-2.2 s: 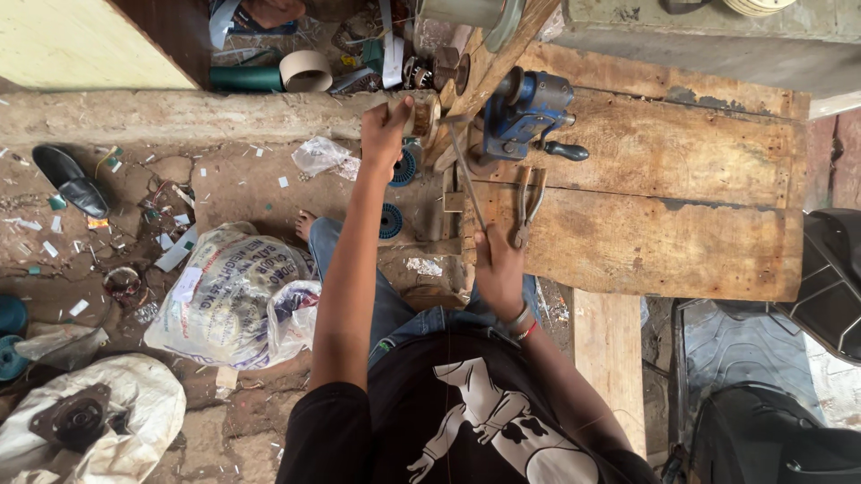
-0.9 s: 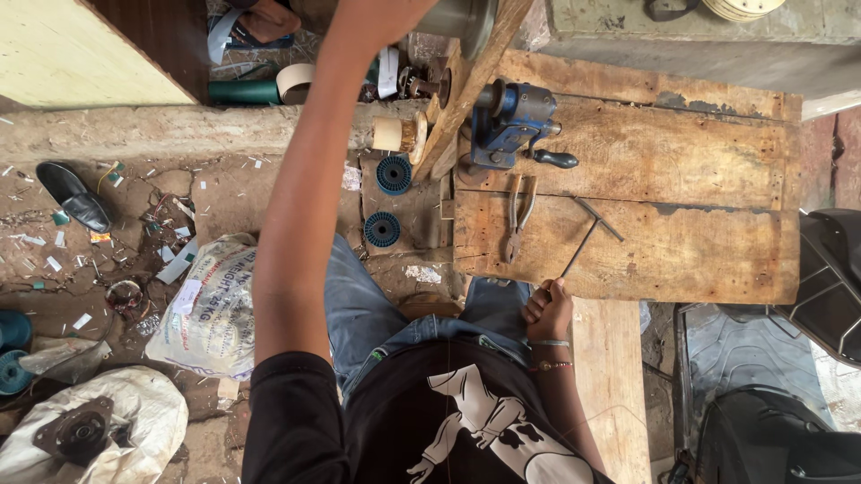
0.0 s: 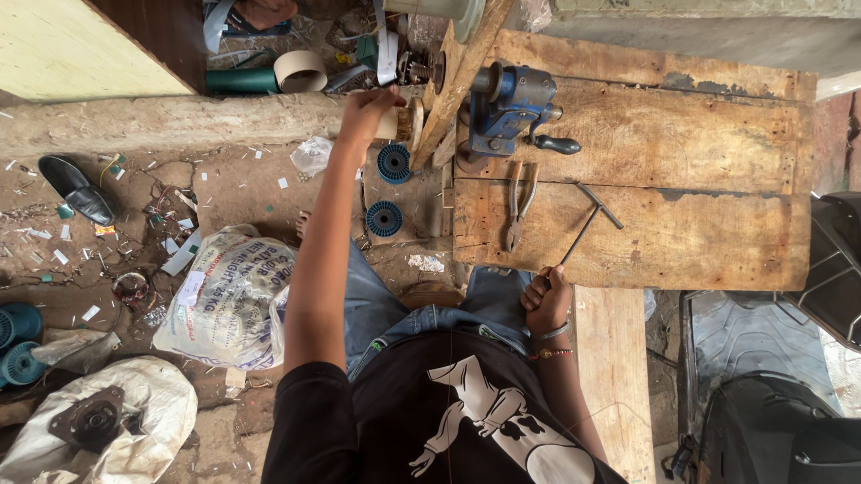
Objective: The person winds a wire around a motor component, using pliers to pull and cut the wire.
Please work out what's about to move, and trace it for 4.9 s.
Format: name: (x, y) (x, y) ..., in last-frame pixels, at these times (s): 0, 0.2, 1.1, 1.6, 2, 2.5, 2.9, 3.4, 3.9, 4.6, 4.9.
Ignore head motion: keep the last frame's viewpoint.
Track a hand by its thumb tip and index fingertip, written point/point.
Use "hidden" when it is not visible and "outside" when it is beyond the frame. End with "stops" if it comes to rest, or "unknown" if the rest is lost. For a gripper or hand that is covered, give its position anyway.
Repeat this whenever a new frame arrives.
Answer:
metal T-handle socket wrench: (583, 233) (582, 232) (582, 234) (583, 236) (589, 229) (511, 198) (554, 168) (455, 197) (461, 190) (471, 183) (487, 169)
left hand: (394, 83)/(404, 99) (393, 87)/(402, 106) (383, 86)/(391, 108) (381, 88)/(386, 107) (375, 82)/(376, 110) (373, 79)/(372, 110) (373, 80)/(373, 116) (371, 80)/(369, 110) (370, 75)/(372, 110) (369, 84)/(370, 114) (368, 92)/(371, 127)
right hand: (562, 264)/(545, 275) (561, 264)/(544, 274) (563, 265)/(546, 276) (563, 266)/(546, 277) (567, 265)/(549, 278) (510, 261)/(495, 269) (527, 233)/(512, 241) (476, 231)/(479, 248) (484, 252)/(474, 268) (480, 238)/(477, 257) (503, 223)/(497, 249)

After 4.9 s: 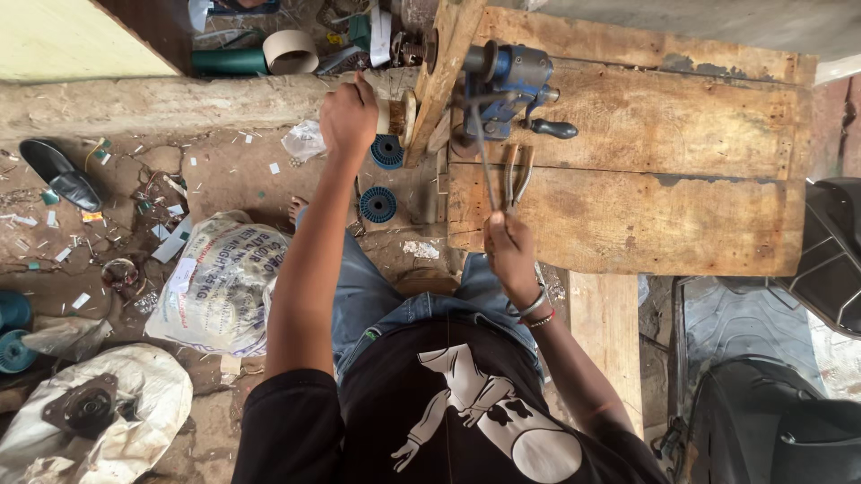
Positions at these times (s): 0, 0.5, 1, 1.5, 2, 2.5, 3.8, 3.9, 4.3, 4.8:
metal T-handle socket wrench: (483, 157) (566, 150) (530, 160) (593, 175) (465, 176) (425, 215) (585, 159) stops
wooden winding arm with plastic spools: (441, 67) (435, 68) (444, 65) (446, 70) (463, 69) (473, 72) (446, 89) (444, 82) stops
left hand: (360, 77)/(364, 113) (355, 73)/(359, 110) (359, 78)/(362, 117) (359, 75)/(365, 107) (365, 65)/(364, 96) (370, 69)/(373, 106) (396, 126)/(393, 143) (392, 120)/(391, 129) (364, 47)/(362, 14) unknown
right hand: (499, 212)/(492, 238) (532, 223)/(520, 236) (525, 225)/(510, 244) (512, 230)/(499, 241) (480, 223)/(479, 240) (452, 259)/(458, 272) (561, 195)/(567, 194) stops

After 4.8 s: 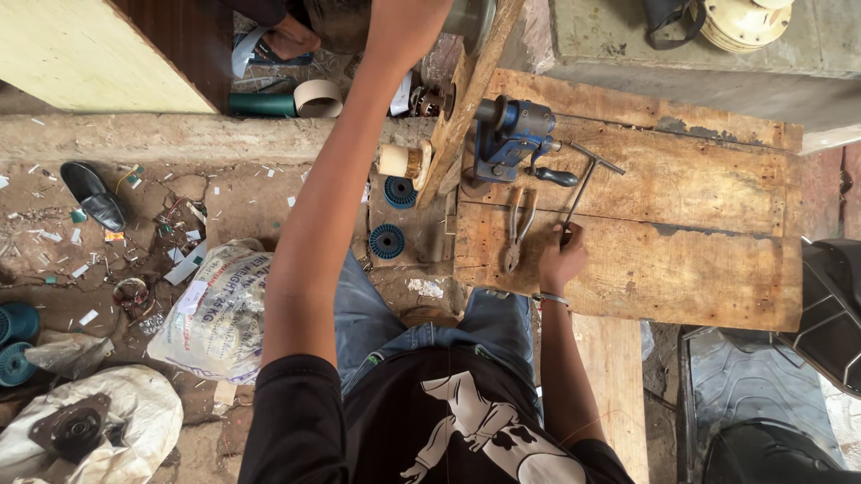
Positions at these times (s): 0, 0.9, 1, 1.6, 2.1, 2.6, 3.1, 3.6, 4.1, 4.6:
metal T-handle socket wrench: (581, 190) (578, 185) (578, 186) (578, 185) (578, 187) (580, 187) (631, 225) (612, 243) (606, 244) (574, 223)
right hand: (560, 224)/(566, 224) (558, 224)/(565, 224) (557, 224)/(566, 223) (558, 225)/(567, 222) (555, 225)/(566, 223) (557, 227)/(563, 226) (598, 243)/(599, 243) (681, 244)/(642, 246) (618, 308)/(612, 299) (625, 256)/(621, 243)

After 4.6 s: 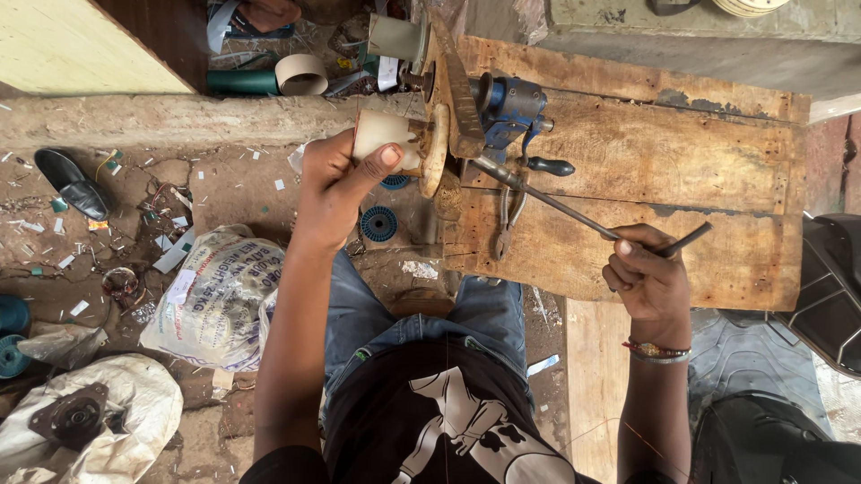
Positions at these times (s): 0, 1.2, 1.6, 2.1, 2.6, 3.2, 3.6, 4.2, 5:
metal T-handle socket wrench: (572, 212) (596, 141) (579, 187) (554, 217) (556, 204) (575, 178) (574, 177) (584, 175) (588, 178)
wooden winding arm with plastic spools: (452, 94) (459, 94) (443, 112) (444, 123) (449, 111) (450, 95) (445, 98) (449, 85) (455, 88)
left hand: (395, 153)/(403, 146) (382, 74)/(399, 99) (357, 134)/(359, 95) (387, 197)/(407, 171) (415, 167)/(405, 166) (407, 144)/(403, 131) (349, 159)/(368, 188) (488, 303)/(472, 303) (554, 200)/(549, 183)
right hand: (625, 246)/(622, 233) (684, 132)/(669, 137) (668, 186)/(643, 180) (631, 247)/(612, 223) (610, 207)/(617, 217) (639, 180)/(659, 172) (644, 179)/(669, 141) (672, 177)/(686, 148) (683, 178)/(692, 148)

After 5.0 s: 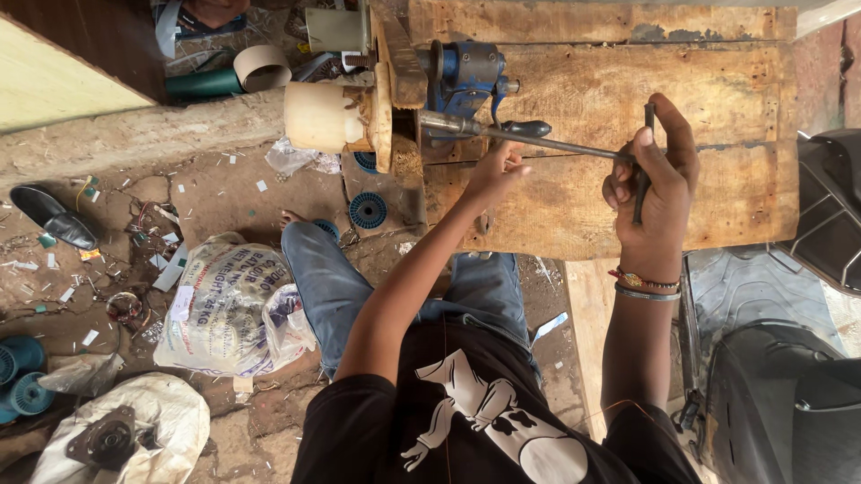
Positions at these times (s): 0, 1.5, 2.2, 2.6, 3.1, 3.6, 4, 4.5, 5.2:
rusty pliers: (487, 208) (477, 189) (456, 215) (453, 185) (449, 179) (450, 187) (443, 188) (379, 214) (151, 140)
left hand: (527, 167)/(520, 149) (454, 184)/(468, 166) (453, 215)/(443, 211) (452, 179)/(452, 181) (441, 174)/(435, 158) (447, 175)/(433, 191) (428, 175)/(410, 185) (353, 200)/(363, 198) (77, 156)/(115, 112)
right hand: (645, 131)/(653, 95) (639, 142)/(647, 109) (637, 145)/(644, 113) (638, 143)/(646, 112) (639, 143)/(642, 113) (636, 145)/(640, 115) (640, 145)/(644, 117) (654, 127)/(675, 85) (635, 147)/(652, 111)

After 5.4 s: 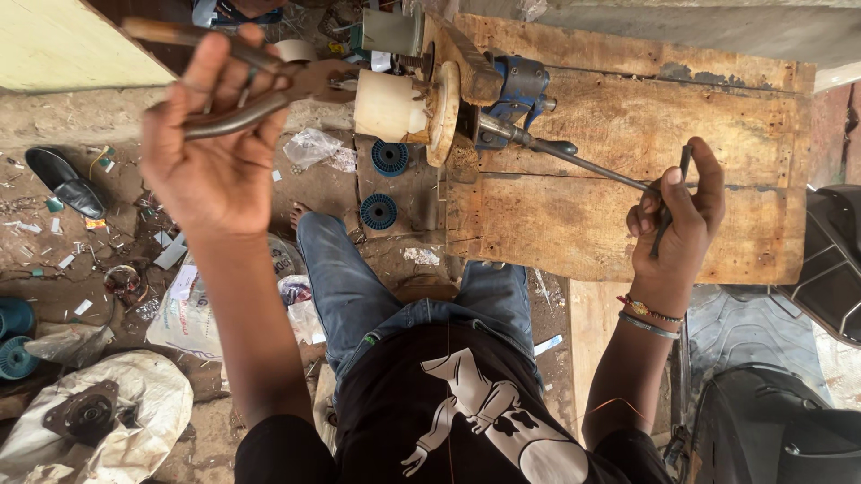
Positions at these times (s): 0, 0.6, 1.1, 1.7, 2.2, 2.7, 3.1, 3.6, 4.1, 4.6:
metal T-handle socket wrench: (581, 163) (591, 161) (591, 161) (592, 160) (597, 148) (590, 138) (587, 150) stops
rusty pliers: (256, 83) (257, 107) (311, 95) (307, 81) (297, 89) (290, 91) (297, 80) (277, 93) (302, 90) (306, 96)
left hand: (162, 86)/(210, 44) (173, 114)/(214, 71) (251, 90)/(301, 70) (236, 60)/(262, 41) (238, 67)/(256, 58) (237, 61)/(253, 63) (219, 67)/(253, 45) (216, 82)/(229, 43) (240, 83)/(248, 45) (240, 84)/(253, 62)
right hand: (672, 173)/(694, 140) (680, 165)/(701, 131) (677, 165)/(699, 133) (673, 162)/(696, 131) (677, 131)/(707, 114) (695, 115)/(737, 107) (682, 125)/(720, 120) (676, 123)/(717, 117) stops

